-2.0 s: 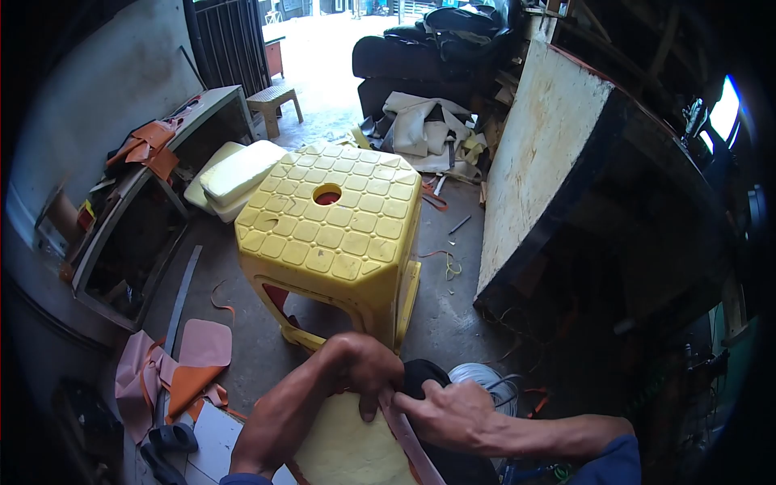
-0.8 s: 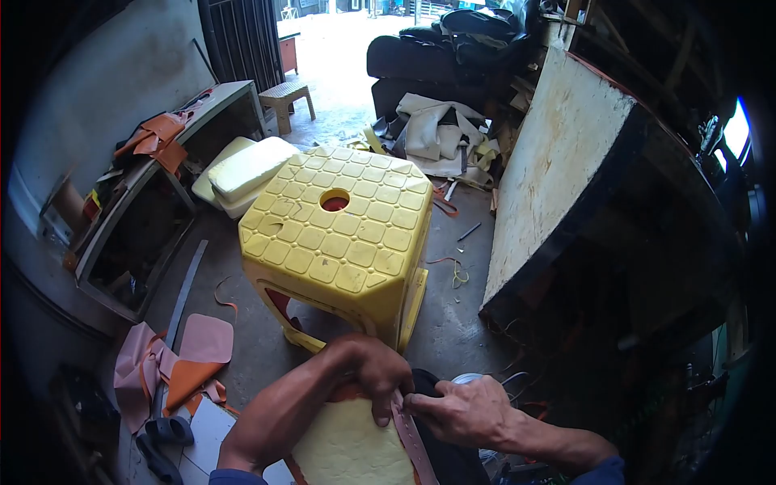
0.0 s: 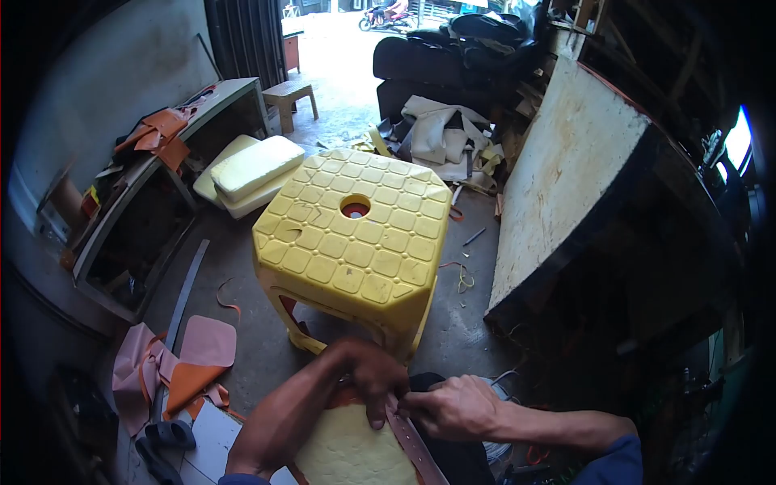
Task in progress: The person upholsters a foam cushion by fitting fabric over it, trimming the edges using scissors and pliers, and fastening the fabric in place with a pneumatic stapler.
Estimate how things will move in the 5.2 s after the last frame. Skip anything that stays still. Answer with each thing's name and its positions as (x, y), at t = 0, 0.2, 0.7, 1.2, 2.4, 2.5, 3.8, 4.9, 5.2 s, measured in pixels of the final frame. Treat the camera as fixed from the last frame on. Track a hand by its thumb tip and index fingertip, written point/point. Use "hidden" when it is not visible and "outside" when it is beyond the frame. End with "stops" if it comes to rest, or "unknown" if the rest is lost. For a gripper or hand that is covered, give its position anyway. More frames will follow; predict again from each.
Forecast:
foam cushion with orange and pink fabric cover: (360, 449) (353, 449) (364, 450) (369, 445) (372, 451) (376, 454) (380, 461) (437, 266) (328, 272)
left hand: (372, 434)/(388, 413) (370, 430)/(388, 410) (395, 430)/(411, 397) (390, 429)/(410, 396) (400, 437)/(418, 405) (405, 441)/(419, 410) (409, 449)/(423, 417) (435, 47)/(419, 71) (377, 132)/(355, 150)
right hand: (413, 417)/(404, 412) (409, 420)/(400, 410) (432, 412)/(419, 398) (421, 409)/(403, 393) (437, 415)/(431, 403) (444, 414)/(435, 401) (439, 415)/(428, 405) (521, 384)/(525, 384) (521, 374)/(525, 373)

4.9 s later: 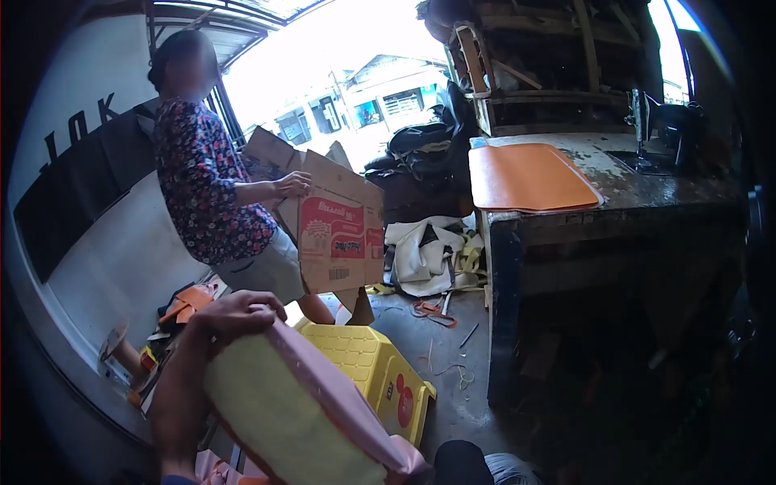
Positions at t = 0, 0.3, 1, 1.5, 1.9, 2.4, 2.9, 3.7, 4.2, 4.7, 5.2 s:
foam cushion with orange and pink fabric cover: (303, 412) (311, 409) (342, 445) outside (346, 483) outside stops
orange-handled pliers: hidden hidden (477, 417) outside outside outside outside (405, 481) (400, 479) (393, 472) (380, 473)
left hand: (272, 323)/(284, 321) (316, 320)/(315, 328) (334, 355)/(329, 365) (320, 430)/(316, 428) (302, 428)/(303, 426) (299, 426)/(300, 424) (298, 425)/(299, 424) (301, 426)/(301, 423) stops
right hand: (538, 448)/(545, 446) (534, 440)/(540, 437) (477, 439)/(468, 416) outside outside outside outside outside (416, 484)/(410, 475) outside/(405, 482) outside/(390, 477)

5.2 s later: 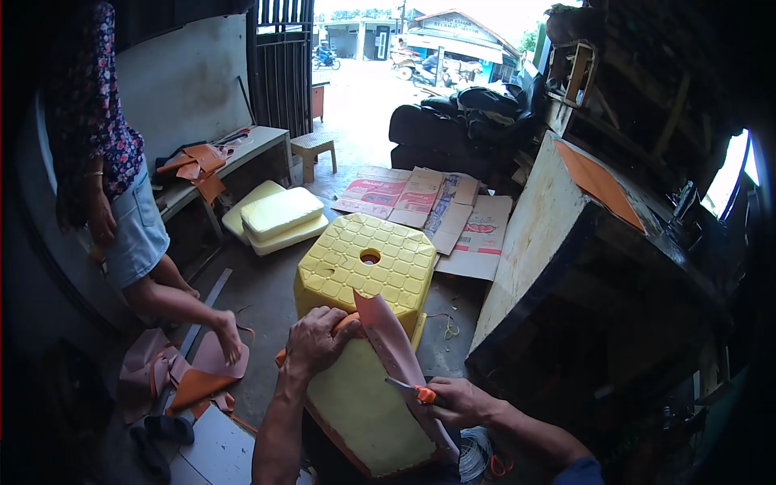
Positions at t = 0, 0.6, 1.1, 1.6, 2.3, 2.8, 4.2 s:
foam cushion with orange and pink fabric cover: (371, 400) (369, 401) (363, 401) (371, 407) (385, 417) (393, 423) (396, 423)
orange-handled pliers: (416, 392) (411, 389) (408, 389) (418, 397) (439, 391) (448, 377) (456, 387)
left hand: (357, 322)/(345, 316) (357, 324)/(343, 320) (356, 326)/(343, 319) (368, 335)/(354, 324) (391, 345)/(378, 329) (402, 347)/(388, 333) (405, 352)/(395, 332)
right hand: (425, 412)/(422, 398) (424, 399)/(427, 389) (414, 385)/(404, 404) (432, 402)/(440, 397) (438, 412)/(444, 398) (452, 387)/(460, 382) (460, 405)/(447, 412)

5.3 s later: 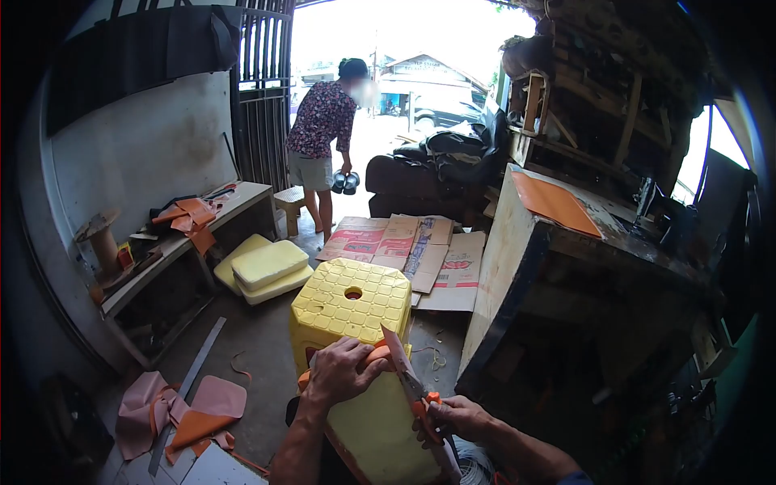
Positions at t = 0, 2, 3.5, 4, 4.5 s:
foam cushion with orange and pink fabric cover: hidden hidden (384, 432) (341, 444) (385, 462)
orange-handled pliers: (424, 407) hidden (474, 431) stops

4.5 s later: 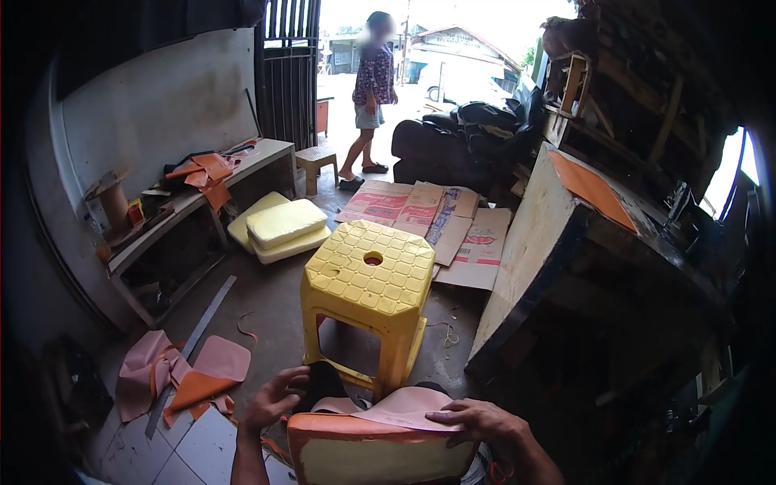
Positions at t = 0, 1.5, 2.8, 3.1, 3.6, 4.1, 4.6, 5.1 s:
foam cushion with orange and pink fabric cover: (382, 449) (393, 437) (372, 428) (383, 422) (339, 429) (352, 427) (348, 423) (358, 428)
coil of white piping cord: (462, 458) (462, 458) (462, 458) (462, 458) (461, 455) (467, 462) (474, 453) (478, 436)
left hand: (300, 395)/(302, 367) (274, 392)/(295, 387) (271, 397)/(273, 392) (275, 386)/(275, 380) (304, 337)/(306, 334) (319, 331)/(319, 329) (311, 332)/(301, 344) (307, 332)/(297, 343)
right hand: (448, 444)/(427, 416) (485, 401)/(468, 404) (480, 451)/(479, 452) (454, 432)/(456, 428) (485, 452)/(489, 447) (474, 480)/(488, 470) (508, 438)/(507, 432) (430, 452)/(432, 443)

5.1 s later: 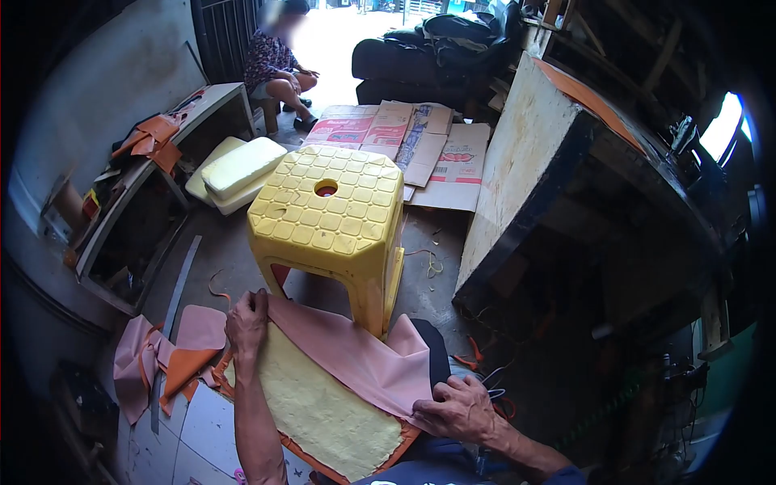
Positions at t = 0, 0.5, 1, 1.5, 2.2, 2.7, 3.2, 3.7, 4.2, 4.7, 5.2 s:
foam cushion with orange and pink fabric cover: (333, 398) (325, 392) (314, 391) (313, 392) (311, 400) (315, 401) (322, 394) (317, 399) (321, 402) (323, 401) (318, 395)
coil of white piping cord: (473, 390) (465, 389) (447, 385) (446, 412) (441, 393) (451, 392) (472, 396) (464, 419) (466, 395) (464, 387) (464, 387)
left hand: (262, 289)/(257, 302) (264, 289)/(259, 303) (258, 292)/(256, 305) (256, 287)/(257, 301) (244, 297)/(247, 309) (242, 299)/(245, 309) (248, 291)/(251, 301) stops
right hand: (418, 419)/(419, 408) (424, 424)/(421, 415) (421, 422)/(415, 417) (408, 424)/(414, 424) (401, 434)/(415, 426) (401, 435)/(409, 433) (404, 431)/(412, 429) (393, 425)/(407, 429) (407, 439)/(426, 431) (406, 430)/(417, 419) (405, 422)/(415, 412)

